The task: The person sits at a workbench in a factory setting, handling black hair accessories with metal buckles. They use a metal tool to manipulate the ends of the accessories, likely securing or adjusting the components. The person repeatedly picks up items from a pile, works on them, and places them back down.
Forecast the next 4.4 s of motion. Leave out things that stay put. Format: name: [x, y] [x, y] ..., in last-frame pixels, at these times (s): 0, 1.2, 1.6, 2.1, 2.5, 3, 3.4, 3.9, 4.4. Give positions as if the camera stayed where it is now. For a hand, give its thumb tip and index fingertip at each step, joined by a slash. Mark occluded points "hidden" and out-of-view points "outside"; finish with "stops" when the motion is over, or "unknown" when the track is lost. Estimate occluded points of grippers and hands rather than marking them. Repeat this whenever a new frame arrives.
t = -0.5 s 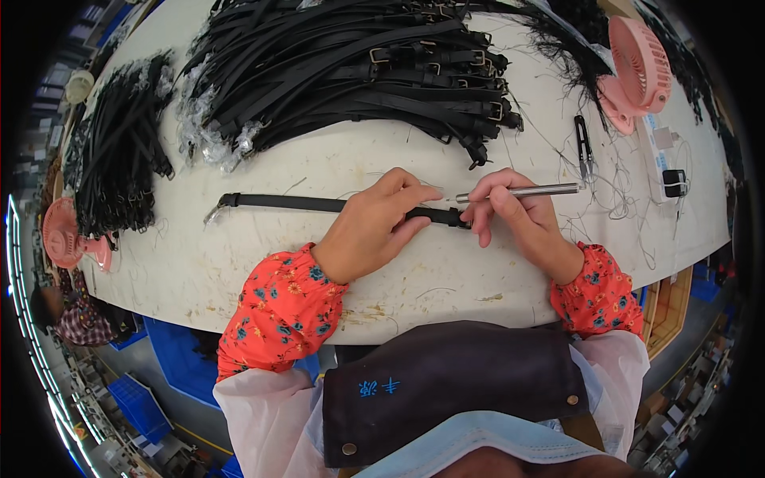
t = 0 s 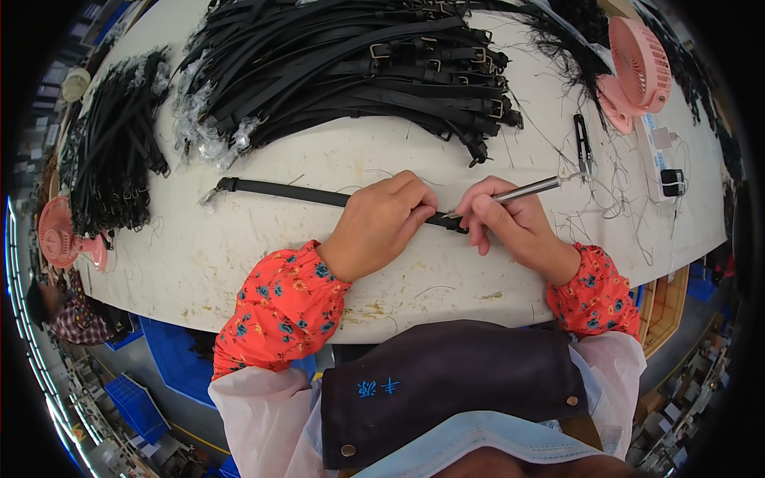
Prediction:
silver pen-shaped heating tool: [507, 196] [504, 194] [506, 193] [500, 197] [500, 197] [500, 197] [501, 211] [510, 196] [521, 182]
black strap with metal buckle: [335, 200] [336, 199] [335, 199] [336, 200] [335, 200] [335, 200] [346, 201] [325, 256] [325, 256]
left hand: [425, 210]/[427, 205] [427, 211]/[429, 208] [416, 211]/[429, 202] [424, 215]/[428, 211] [425, 217]/[428, 211] [422, 212]/[427, 205] [352, 174]/[363, 148] [371, 151]/[383, 115] [340, 108]/[343, 86]

